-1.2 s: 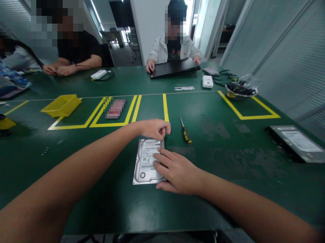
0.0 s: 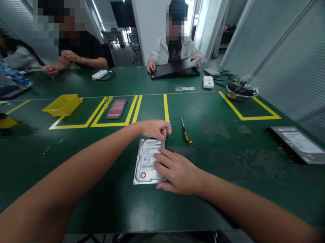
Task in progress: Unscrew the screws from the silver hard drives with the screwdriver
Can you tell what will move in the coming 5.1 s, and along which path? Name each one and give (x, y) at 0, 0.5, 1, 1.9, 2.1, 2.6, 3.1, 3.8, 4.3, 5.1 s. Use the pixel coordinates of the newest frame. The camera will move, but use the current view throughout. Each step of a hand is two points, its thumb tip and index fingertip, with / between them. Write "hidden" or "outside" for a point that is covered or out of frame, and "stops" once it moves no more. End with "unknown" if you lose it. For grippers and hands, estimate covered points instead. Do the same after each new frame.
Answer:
black and yellow screwdriver: (185, 133) (185, 133) (185, 133) (185, 133) (184, 132) (183, 127) (186, 115) (168, 116) (167, 119) (166, 121)
left hand: (163, 140)/(169, 135) (164, 141)/(168, 135) (159, 130)/(161, 131) (161, 151)/(160, 148) (160, 151)/(159, 149) (158, 150)/(157, 151) (158, 149)/(158, 150) (157, 148)/(161, 141) stops
right hand: (157, 189)/(154, 165) (157, 190)/(154, 165) (157, 190)/(154, 166) (173, 144)/(174, 144) (178, 138)/(181, 132) (181, 135)/(183, 131) (180, 111)/(187, 107) (163, 111)/(167, 109) (161, 115)/(165, 114) (160, 116)/(164, 115)

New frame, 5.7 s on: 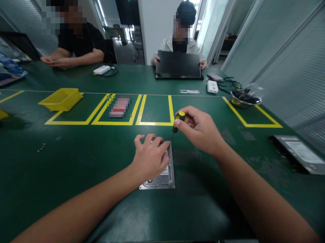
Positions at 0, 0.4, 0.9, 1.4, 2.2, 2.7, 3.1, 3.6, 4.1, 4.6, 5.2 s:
right hand: (176, 121)/(177, 119) (175, 122)/(174, 116) (175, 124)/(173, 117) (179, 122)/(171, 117) (177, 123)/(174, 118) (179, 121)/(175, 118) (178, 122)/(174, 119) (185, 121)/(174, 116) (184, 123)/(170, 114) (182, 123)/(171, 111) (186, 122)/(170, 112)

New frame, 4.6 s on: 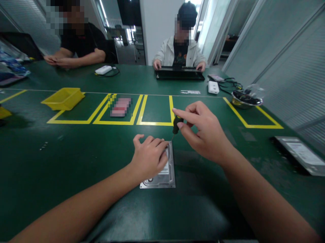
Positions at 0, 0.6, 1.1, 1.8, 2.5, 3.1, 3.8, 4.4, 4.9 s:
right hand: (182, 123)/(171, 111) (186, 122)/(171, 112) (182, 122)/(174, 115) (180, 123)/(174, 114) (180, 123)/(176, 113) stops

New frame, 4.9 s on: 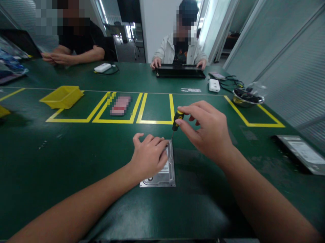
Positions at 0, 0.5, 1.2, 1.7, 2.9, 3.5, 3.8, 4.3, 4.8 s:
black and yellow screwdriver: (176, 124) (176, 123) (177, 123) (175, 123) (185, 121) (180, 129) (181, 130) (183, 131) (184, 134)
left hand: (165, 150)/(169, 143) (165, 150)/(169, 144) (165, 150)/(169, 144) (165, 150)/(170, 144) (165, 150)/(169, 144) (168, 157)/(169, 146) stops
right hand: (180, 120)/(178, 111) (185, 118)/(176, 112) (185, 118)/(178, 110) (186, 119)/(173, 111) (189, 122)/(183, 113) (186, 130)/(181, 126) (186, 139)/(178, 131) (184, 147)/(183, 139) (189, 146)/(184, 147)

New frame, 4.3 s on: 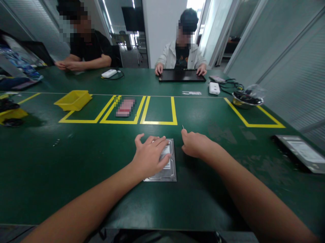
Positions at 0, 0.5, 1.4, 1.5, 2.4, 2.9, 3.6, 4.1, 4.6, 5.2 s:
black and yellow screwdriver: (184, 130) (184, 133) (182, 141) stops
left hand: (169, 154)/(170, 142) (170, 153)/(169, 140) (162, 147)/(169, 142) (162, 147)/(169, 142) (154, 144)/(162, 135) (90, 140)/(83, 135) (66, 142)/(57, 142) (60, 143)/(52, 142) (63, 146)/(55, 146) (65, 144)/(57, 145)
right hand: (185, 145)/(184, 138) (189, 143)/(185, 145) (166, 176)/(166, 173) (165, 175)/(165, 173) (154, 189)/(156, 162) (155, 186)/(156, 161) stops

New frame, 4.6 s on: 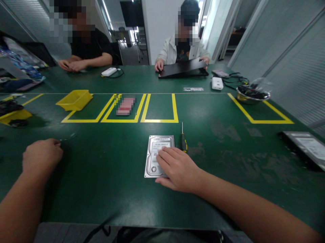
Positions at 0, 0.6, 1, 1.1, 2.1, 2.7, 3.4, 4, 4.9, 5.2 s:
small silver screw: hidden hidden hidden hidden hidden (146, 139) (146, 142) (143, 142) (147, 147) (147, 150)

